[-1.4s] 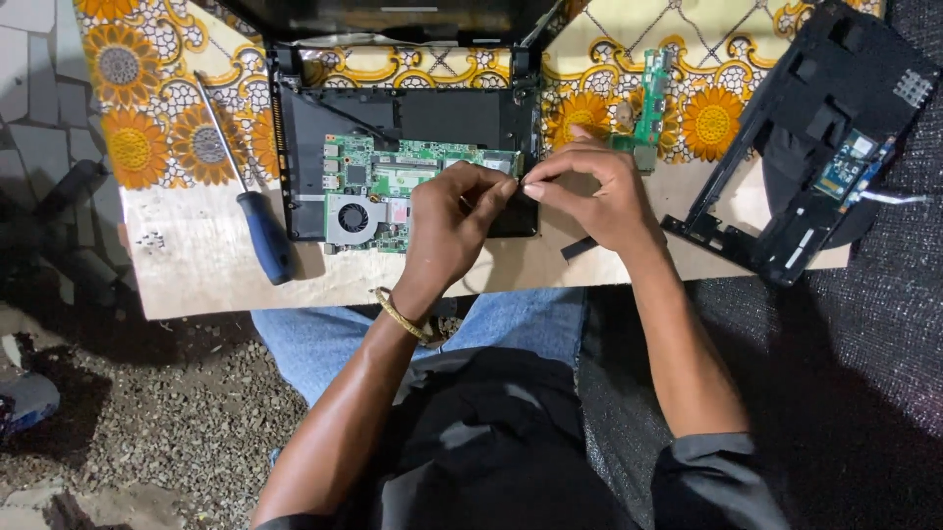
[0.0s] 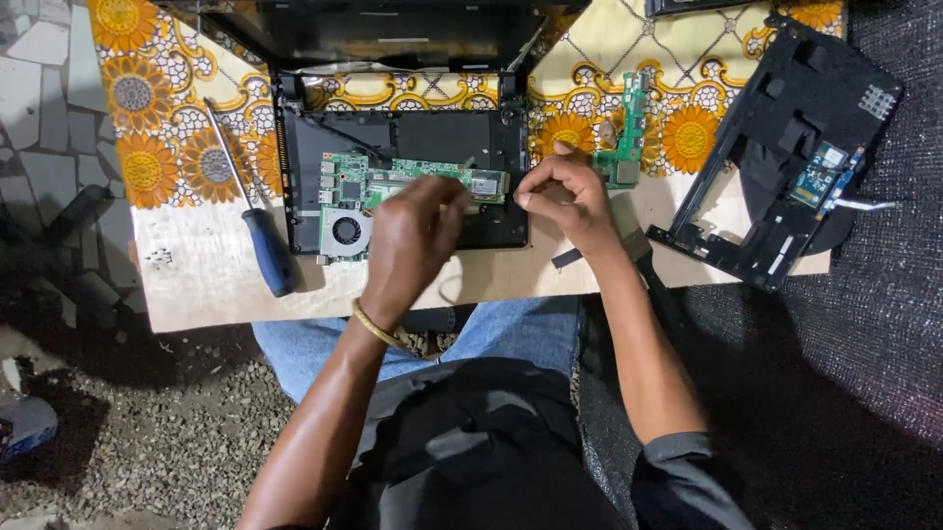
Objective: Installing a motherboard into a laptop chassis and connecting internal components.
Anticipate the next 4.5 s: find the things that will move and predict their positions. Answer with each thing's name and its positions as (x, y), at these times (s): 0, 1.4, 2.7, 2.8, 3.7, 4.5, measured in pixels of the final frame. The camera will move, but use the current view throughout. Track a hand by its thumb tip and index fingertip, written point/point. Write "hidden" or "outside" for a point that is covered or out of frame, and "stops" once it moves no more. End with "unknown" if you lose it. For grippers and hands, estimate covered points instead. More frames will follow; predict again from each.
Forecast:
green laptop motherboard with fan: (386, 191) (403, 207) (395, 207) stops
thin antenna wire: (517, 196) (506, 201) (499, 192) (499, 191) (493, 190) (501, 186)
left hand: (462, 203)/(466, 195) (418, 168)/(426, 171) stops
right hand: (518, 197)/(521, 195) (503, 201)/(511, 194) (505, 194)/(507, 185) (501, 192)/(513, 192) (492, 190)/(508, 190) (501, 185)/(507, 187)

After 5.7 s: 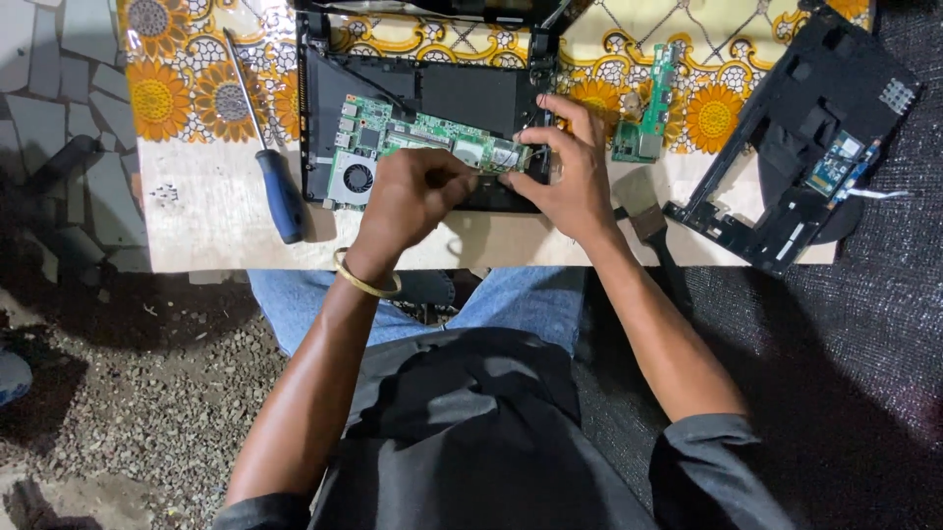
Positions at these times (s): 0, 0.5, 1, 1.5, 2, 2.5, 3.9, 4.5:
thin antenna wire: (494, 172) (477, 163) hidden hidden hidden (504, 137) (503, 154) (502, 158)
left hand: (464, 185)/(466, 179) (458, 153)/(472, 165) (505, 177)/(513, 161) (521, 163)/(524, 154) (523, 159)/(530, 147) (496, 140)/(503, 150) (448, 161)/(446, 157) (450, 159)/(446, 157)
right hand: (509, 176)/(519, 146) (487, 163)/(485, 160) (491, 168)/(494, 151) (499, 148)/(506, 161) (497, 168)/(497, 113) (512, 136)/(510, 131) (508, 155)/(510, 150) (505, 157)/(512, 153)

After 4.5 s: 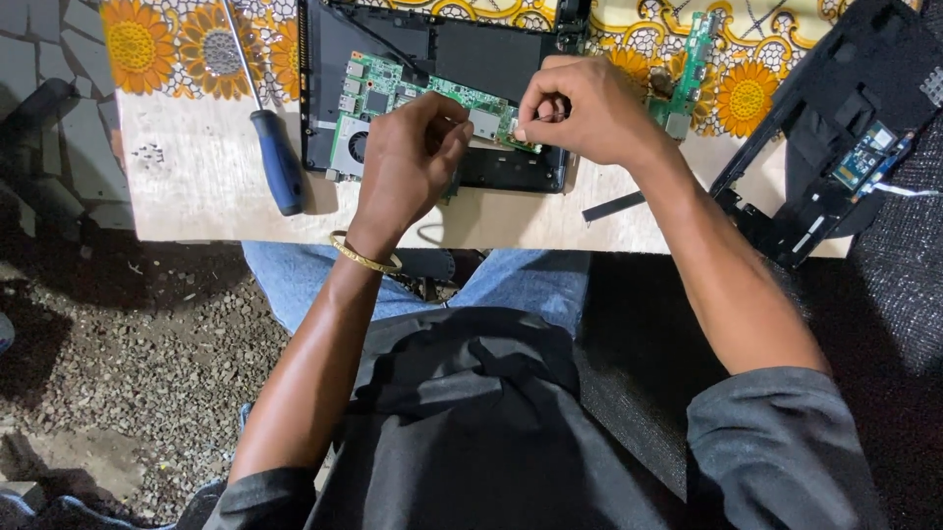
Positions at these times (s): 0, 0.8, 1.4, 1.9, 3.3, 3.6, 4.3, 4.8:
left hand: (468, 131)/(464, 129) (464, 127)/(462, 125) (457, 129)/(462, 123) (458, 130)/(460, 123) (454, 133)/(461, 123) (452, 132)/(461, 124) stops

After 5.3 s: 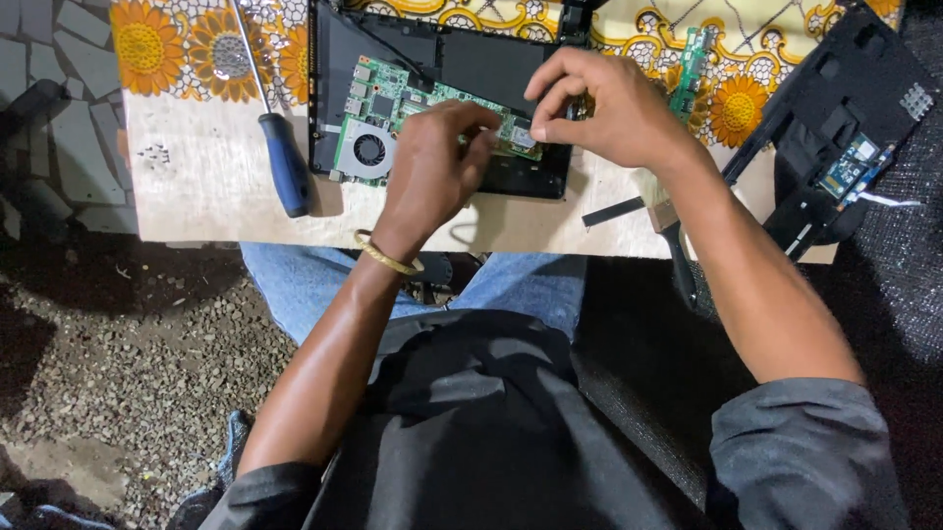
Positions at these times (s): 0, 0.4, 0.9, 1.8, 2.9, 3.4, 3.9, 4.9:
thin antenna wire: (533, 134) (527, 116) (534, 137) (527, 138) (525, 139) (525, 139) (552, 138) (554, 137)
left hand: (483, 140)/(495, 127) (502, 120)/(504, 118) (502, 141)/(503, 137) (477, 137)/(487, 131) stops
right hand: (540, 133)/(535, 98) (540, 119)/(537, 107) (540, 140)/(538, 132) (536, 141)/(543, 134) (536, 139)/(543, 132) (532, 138)/(545, 134) (558, 97)/(553, 73) (544, 147)/(560, 135)

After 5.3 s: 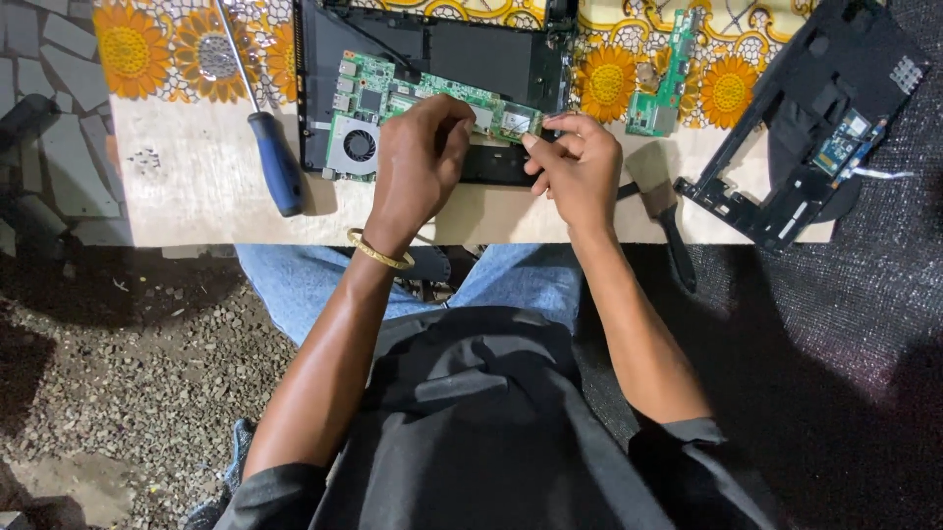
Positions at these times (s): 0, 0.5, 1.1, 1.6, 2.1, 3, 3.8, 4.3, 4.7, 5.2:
green laptop motherboard with fan: (401, 115) (407, 131) (408, 137) (377, 162) (396, 156) (396, 165) (400, 138) (399, 111) (403, 108) (417, 118)
thin antenna wire: (536, 130) (527, 133) (532, 135) (511, 148) (541, 134) (535, 136) hidden hidden hidden hidden
left hand: (462, 129)/(468, 124) (352, 214)/(379, 149) (357, 191)/(367, 174) (326, 226)/(320, 206) (349, 216)/(330, 207) (342, 216)/(316, 202) (345, 112)/(322, 109) (353, 31)/(341, 36) (355, 41)/(345, 35) (378, 46)/(367, 45)
right hand: (531, 143)/(543, 127) (535, 135)/(541, 134) (541, 136)/(543, 135) (522, 151)/(522, 149) (560, 131)/(559, 127) (555, 132)/(555, 132) (579, 135)/(562, 130) (567, 170)/(555, 182) (432, 98)/(424, 53) (433, 85)/(424, 68)

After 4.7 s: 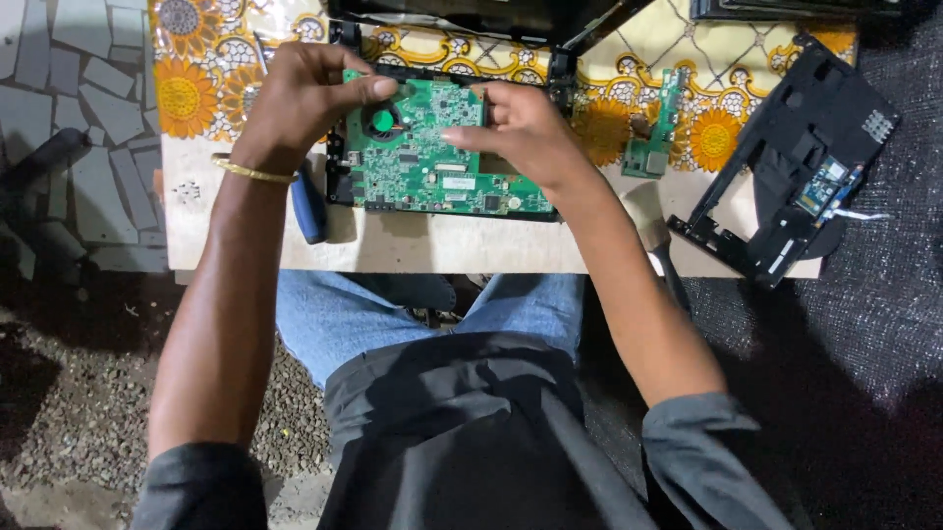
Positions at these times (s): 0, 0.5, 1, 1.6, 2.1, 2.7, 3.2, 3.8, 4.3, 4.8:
green laptop motherboard with fan: (427, 150) (437, 159) (501, 131) (488, 148) (425, 135) (416, 136) (407, 136) (410, 138) (407, 137) (396, 135)
black display cable: hidden hidden (358, 53) (292, 43) (299, 59) (310, 41) (318, 46) (325, 51) (328, 60) (343, 63)
left hand: (391, 93)/(382, 88) (409, 98)/(398, 97) (400, 109)/(407, 95) (276, 37)/(261, 15) (298, 58)/(309, 48) (312, 53)/(318, 18) (324, 63)/(326, 24) (328, 67)/(340, 33) (331, 70)/(338, 38) (342, 84)/(346, 42)
right hand: (456, 142)/(448, 106) (453, 132)/(445, 118) (527, 98)/(546, 70) (507, 114)/(523, 88) (431, 98)/(442, 98) (430, 94)/(449, 95) (416, 61)/(426, 65) (433, 80)/(444, 95) (435, 82)/(440, 81) (394, 148)/(402, 100)

